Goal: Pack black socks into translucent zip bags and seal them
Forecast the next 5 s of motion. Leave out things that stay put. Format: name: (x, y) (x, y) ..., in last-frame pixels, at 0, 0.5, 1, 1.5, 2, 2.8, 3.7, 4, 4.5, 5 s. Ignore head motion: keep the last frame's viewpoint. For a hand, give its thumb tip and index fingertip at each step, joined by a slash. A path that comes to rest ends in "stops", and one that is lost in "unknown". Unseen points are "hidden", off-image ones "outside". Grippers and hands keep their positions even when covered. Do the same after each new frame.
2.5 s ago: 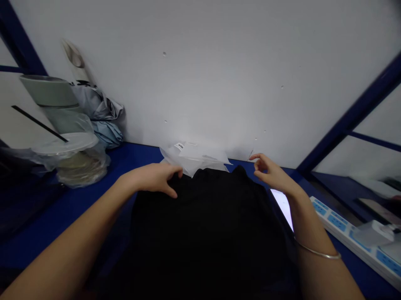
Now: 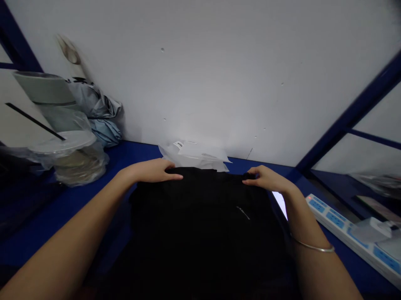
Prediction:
black sock: (212, 182) (214, 176) (220, 176) (210, 177) (213, 165) (204, 166) (222, 164) (240, 160) (268, 152) (198, 169)
translucent zip bag: (203, 158) (203, 158) (203, 158) (203, 158) (203, 158) (203, 158) (193, 159) (201, 159) (209, 158) (218, 157)
left hand: (184, 177)/(173, 178) (179, 183)/(179, 180) (192, 182)/(183, 189) (184, 192)/(186, 181) (202, 165)/(196, 167) (204, 173)/(208, 164) (188, 164)/(192, 161) (188, 166)/(191, 159) (195, 162)/(199, 162) (198, 168)/(206, 151)
right hand: (242, 182)/(246, 183) (247, 166)/(248, 166) (243, 161)/(243, 153) (228, 175)/(238, 184) (226, 168)/(227, 161) (208, 185)/(195, 180) (231, 173)/(227, 159) (241, 162)/(243, 158) (262, 162)/(273, 149) (207, 192)/(193, 189)

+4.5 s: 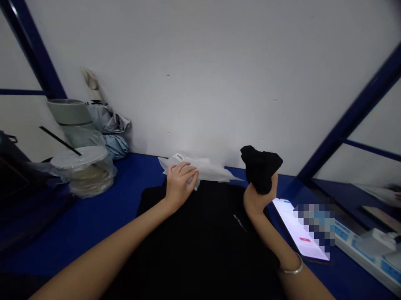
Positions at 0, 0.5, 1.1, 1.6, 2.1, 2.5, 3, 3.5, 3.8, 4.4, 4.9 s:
black sock: (260, 167) (199, 184) (219, 186) (218, 180) (219, 176) (222, 175) (227, 169) (256, 169) (263, 183) stops
translucent zip bag: (209, 170) (217, 170) (224, 181) (225, 180) (227, 179) (222, 175) (222, 170) (252, 167) (260, 180) stops
translucent zip bag with barcode label: (183, 165) (183, 165) (183, 165) (183, 165) (183, 165) (183, 165) (183, 165) (184, 165) (187, 167) (200, 170) (200, 170)
left hand: (196, 174)/(201, 174) (200, 180)/(206, 163) (212, 203)/(219, 182) (202, 185)/(211, 183) (204, 186)/(215, 185) (197, 178)/(204, 180) (192, 174)/(196, 177) (185, 180)/(194, 173) (188, 176)/(185, 179) (214, 225)/(195, 226) (194, 248)/(185, 244)
right hand: (258, 174)/(267, 162) (208, 203)/(195, 200) (216, 189)/(214, 178) (213, 190)/(208, 184) (210, 190)/(204, 188) (225, 183)/(219, 180) (246, 172)/(245, 164) (255, 176)/(250, 165) (234, 183)/(232, 184) (222, 236)/(220, 235) (219, 216)/(222, 216)

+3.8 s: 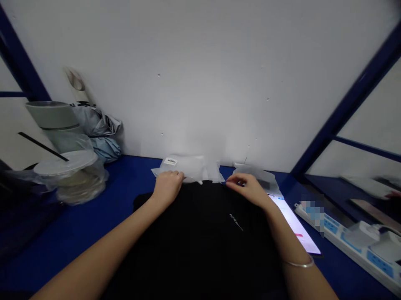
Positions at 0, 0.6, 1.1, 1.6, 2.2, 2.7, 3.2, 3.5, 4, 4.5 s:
black sock: hidden (207, 225) (205, 230) (205, 218) (205, 210) (205, 212) (200, 219) (204, 216) (207, 218) (208, 206)
translucent zip bag with barcode label: (182, 168) (195, 170) stops
left hand: (183, 178)/(181, 181) (209, 229)/(189, 230) (190, 252)/(180, 249) (190, 216)/(197, 204) (183, 207)/(185, 209) (186, 209)/(187, 204) (143, 244)/(160, 198) (151, 216)/(157, 212) (140, 227)/(149, 222) (163, 191)/(164, 188)
right hand: (229, 183)/(227, 184) (217, 238)/(215, 238) (215, 218)/(217, 217) (225, 244)/(216, 225) (223, 226)/(215, 214) (231, 227)/(223, 211) (255, 244)/(242, 225) (267, 228)/(253, 214) (281, 240)/(271, 234) (257, 213)/(259, 207)

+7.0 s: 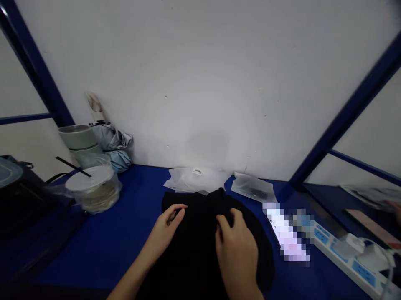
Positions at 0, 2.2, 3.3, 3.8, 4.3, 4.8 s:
black sock: (204, 212) (190, 200) (207, 186) (200, 188) (200, 184) (199, 184)
translucent zip bag with barcode label: (199, 180) (203, 178) (211, 184) (203, 184) stops
left hand: (184, 210)/(188, 209) (194, 183)/(198, 178) (201, 205)/(220, 193) (190, 194)/(199, 175) (185, 188)/(195, 179) (200, 191)/(205, 187)
right hand: (224, 227)/(217, 219) (200, 208)/(191, 208) (214, 186)/(210, 176) (211, 194)/(200, 186) (219, 188)/(215, 186) (214, 189)/(210, 189)

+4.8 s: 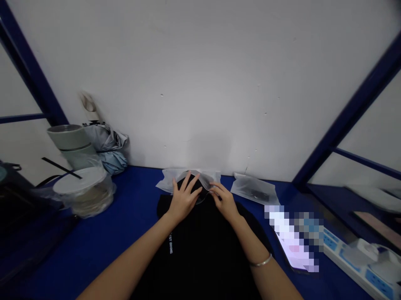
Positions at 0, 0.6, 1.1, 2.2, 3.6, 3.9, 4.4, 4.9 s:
left hand: (197, 193)/(203, 189) (199, 195)/(204, 192) (200, 196)/(205, 190) (206, 204)/(209, 192) (195, 193)/(197, 190) (192, 193)/(198, 194) (190, 191)/(195, 191) (207, 208)/(210, 205)
right hand: (213, 191)/(208, 191) (214, 195)/(208, 194) (213, 196)/(207, 194) (215, 193)/(209, 184) (214, 190)/(209, 190) (211, 192)/(209, 194) (211, 193)/(208, 194) (206, 202)/(199, 201)

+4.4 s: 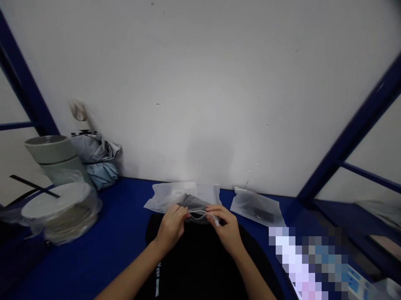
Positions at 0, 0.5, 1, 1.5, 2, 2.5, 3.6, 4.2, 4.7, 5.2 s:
black sock: (195, 208) (189, 207) (188, 206) (188, 205) (188, 204) (193, 204) (193, 205) (193, 206) (197, 204) (197, 204)
left hand: (185, 212)/(190, 211) (204, 235)/(207, 231) (198, 224)/(200, 224) (197, 222)/(199, 222) (194, 222)/(201, 219) (195, 215)/(198, 213) (191, 212)/(197, 210) (194, 215)/(196, 219) (194, 213)/(200, 206) (192, 213)/(194, 214)
right hand: (208, 215)/(205, 216) (203, 226)/(195, 226) (199, 227)/(189, 225) (201, 226)/(189, 216) (202, 225)/(190, 213) (210, 217)/(200, 214) (203, 219)/(199, 211) (206, 219)/(198, 220) (212, 216)/(202, 214) (209, 217)/(201, 213)

